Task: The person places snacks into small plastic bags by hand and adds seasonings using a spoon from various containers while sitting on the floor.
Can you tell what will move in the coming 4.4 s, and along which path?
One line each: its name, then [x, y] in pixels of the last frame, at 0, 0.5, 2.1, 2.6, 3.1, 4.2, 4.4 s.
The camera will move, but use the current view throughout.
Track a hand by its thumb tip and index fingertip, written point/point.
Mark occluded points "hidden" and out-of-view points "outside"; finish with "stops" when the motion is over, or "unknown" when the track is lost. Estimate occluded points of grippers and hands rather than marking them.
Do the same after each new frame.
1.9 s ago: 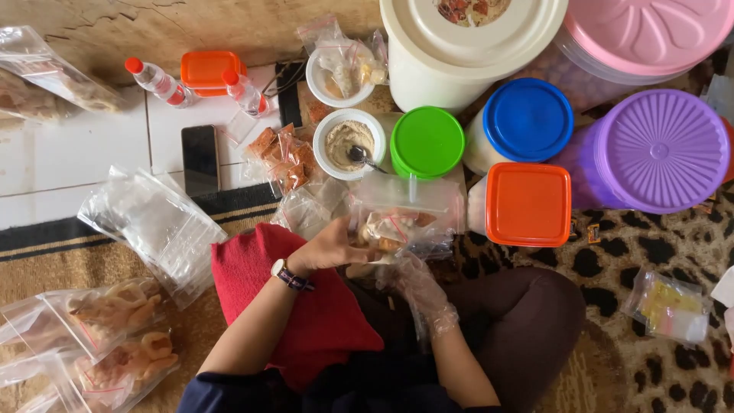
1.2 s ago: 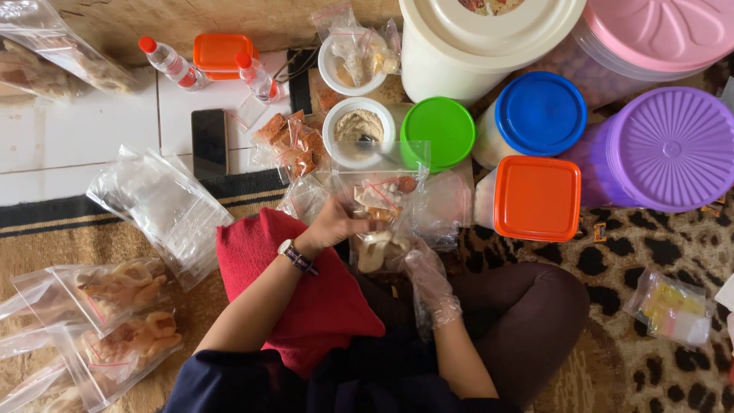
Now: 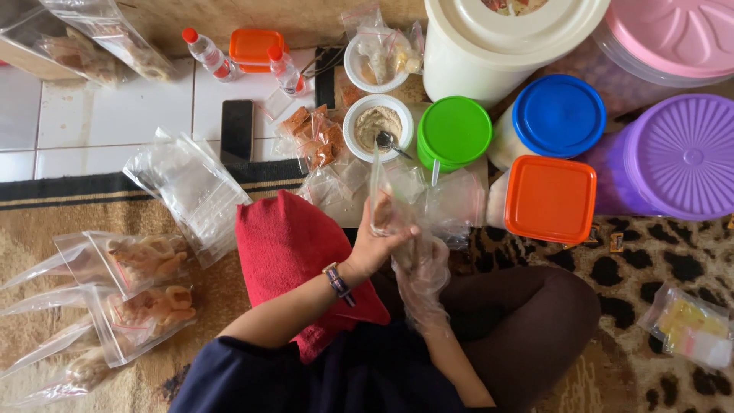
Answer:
clear zip bag filled with snacks: [392, 206] [389, 224] [393, 219] [390, 221] [422, 260] [440, 282] [437, 286]
left hand: [425, 227]/[382, 186] [377, 208]/[388, 205] [406, 225]/[400, 221] [411, 242]/[402, 225] [428, 278]/[417, 228] [431, 282]/[424, 226] [432, 288]/[431, 234]
right hand: [400, 248]/[431, 226] [417, 261]/[425, 233] [408, 267]/[417, 257] [423, 253]/[433, 237] [429, 255]/[432, 241] [457, 242]/[443, 242] [461, 231]/[443, 237]

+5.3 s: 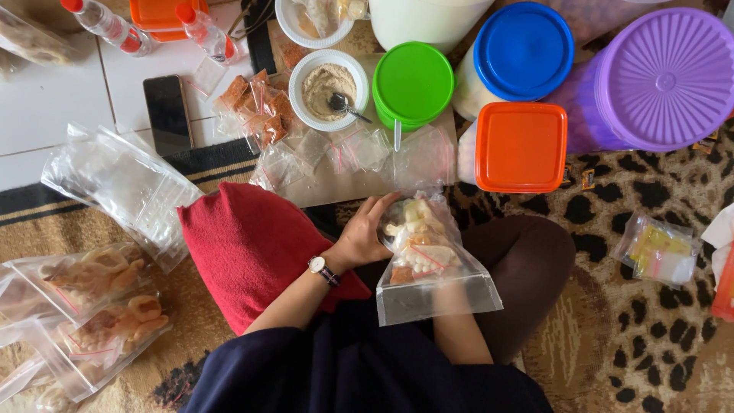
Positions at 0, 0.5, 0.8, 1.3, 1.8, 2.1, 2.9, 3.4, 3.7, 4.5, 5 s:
clear zip bag filled with snacks: [427, 252] [418, 256] [416, 245] [390, 224] [371, 211] [362, 207] [364, 195] [355, 191] [346, 184] outside outside
left hand: [406, 255]/[400, 192] [412, 282]/[419, 222] [413, 256]/[410, 212] [400, 238]/[383, 188] [391, 220]/[368, 184] [384, 213]/[360, 182] [385, 222]/[384, 208] [387, 205]/[364, 188] [368, 199]/[372, 194] outside outside
right hand: [437, 197]/[435, 204] [432, 214]/[434, 208] [423, 217]/[427, 207] [404, 238]/[406, 225] [408, 213]/[407, 200] [393, 215]/[391, 201] [381, 221]/[389, 201] [377, 223]/[383, 209] [385, 216]/[398, 194] [394, 226]/[394, 214] [398, 214]/[400, 203]

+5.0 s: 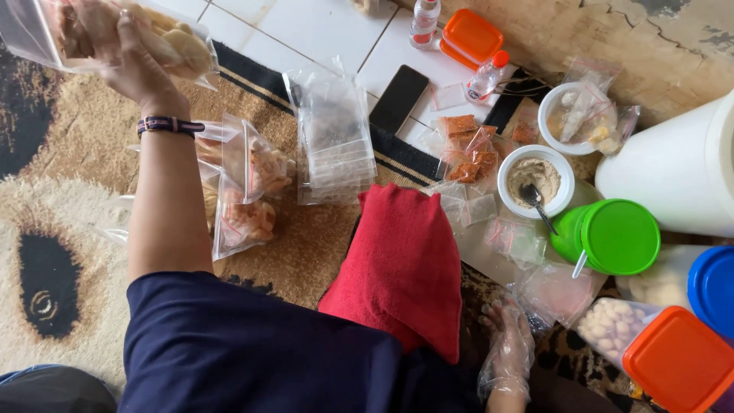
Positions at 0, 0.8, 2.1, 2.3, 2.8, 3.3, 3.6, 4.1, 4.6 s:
clear zip bag filled with snacks: [120, 37] [219, 64] [221, 97] [231, 95] [236, 104] [237, 101] [233, 94] [229, 103] [229, 103]
left hand: [128, 19]/[106, 23] [222, 52]/[204, 39] [202, 79]/[177, 81] [212, 76]/[180, 68] [197, 97]/[146, 54] [214, 68]/[164, 44] [211, 66]/[169, 39] [222, 59]/[174, 27] [343, 84]/[386, 33]

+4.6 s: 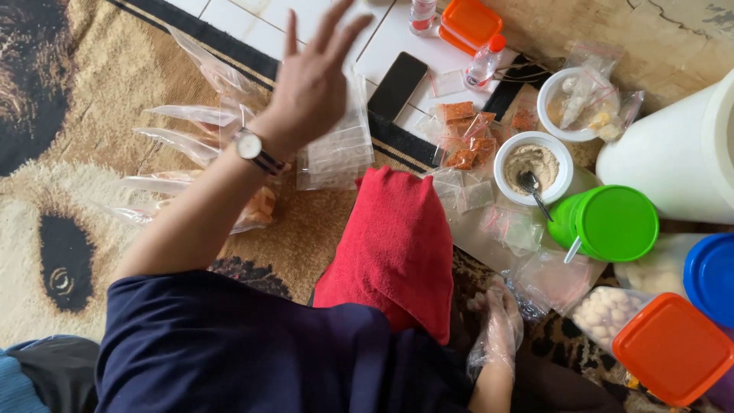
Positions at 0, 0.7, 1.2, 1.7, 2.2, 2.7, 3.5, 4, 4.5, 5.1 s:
red towel: [390, 249] [395, 276] [399, 267] [369, 255] [404, 277] [406, 283] [424, 265] stops
left hand: [327, 70]/[368, 18] [413, 277]/[386, 209] [415, 266]/[387, 186] [300, 266]/[322, 219] [423, 240]/[415, 199] [444, 219]/[439, 184] [471, 217]/[468, 188] [479, 228]/[472, 182] [467, 218]/[473, 185] [477, 212]/[469, 189]
right hand: [492, 287]/[497, 280] [487, 307]/[493, 302] [492, 314]/[498, 307] [493, 314]/[492, 304] [484, 303]/[477, 300] [496, 300]/[489, 299] [496, 295]/[491, 293] [499, 298]/[493, 296] stops

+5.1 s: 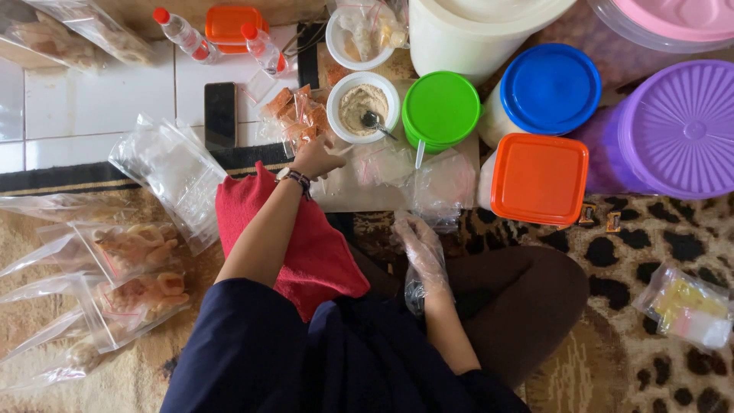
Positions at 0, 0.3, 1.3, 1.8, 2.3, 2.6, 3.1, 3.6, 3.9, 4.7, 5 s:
small empty clear plastic bag: [337, 155] [361, 175] [398, 200] [400, 203] [403, 201] [402, 198] [403, 196] [413, 196] [414, 197] [423, 213] [425, 216]
left hand: [345, 164]/[330, 150] [367, 164]/[359, 162] [402, 183]/[398, 193] [411, 186]/[404, 199] [412, 188]/[405, 202] [409, 189]/[403, 203] [411, 192]/[394, 195] [415, 188]/[398, 192] [414, 187]/[396, 190] [435, 218]/[423, 208] [434, 224]/[423, 208]
right hand: [395, 221]/[393, 224] [399, 218]/[402, 215] [390, 220]/[403, 211] [393, 222]/[402, 215] [394, 220]/[400, 212] [399, 219]/[402, 215] [411, 213]/[414, 211] [433, 215]/[431, 207] [422, 214]/[427, 209] stops

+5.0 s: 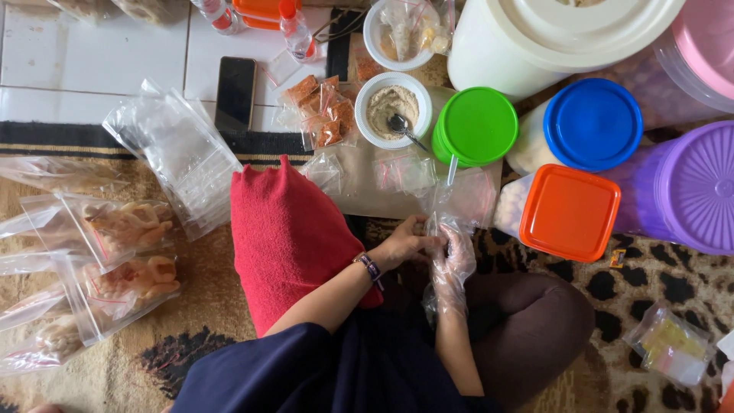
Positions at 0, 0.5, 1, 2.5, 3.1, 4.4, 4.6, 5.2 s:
small empty clear plastic bag: [435, 231] [428, 222] [427, 216] [422, 216] [434, 217] [406, 191] [380, 164] [380, 159]
left hand: [444, 240]/[430, 220] [441, 240]/[423, 213] [437, 227]/[419, 204] [433, 217]/[413, 203] [422, 249]/[438, 209] [418, 204]/[422, 175] [403, 177]/[394, 146] [398, 165]/[385, 143]
right hand: [432, 233]/[439, 223] [421, 237]/[433, 224] [427, 236]/[446, 228] [423, 234]/[434, 235] [429, 235]/[435, 240] [437, 237]/[441, 210] [447, 249]/[453, 206] [444, 166]/[444, 157]

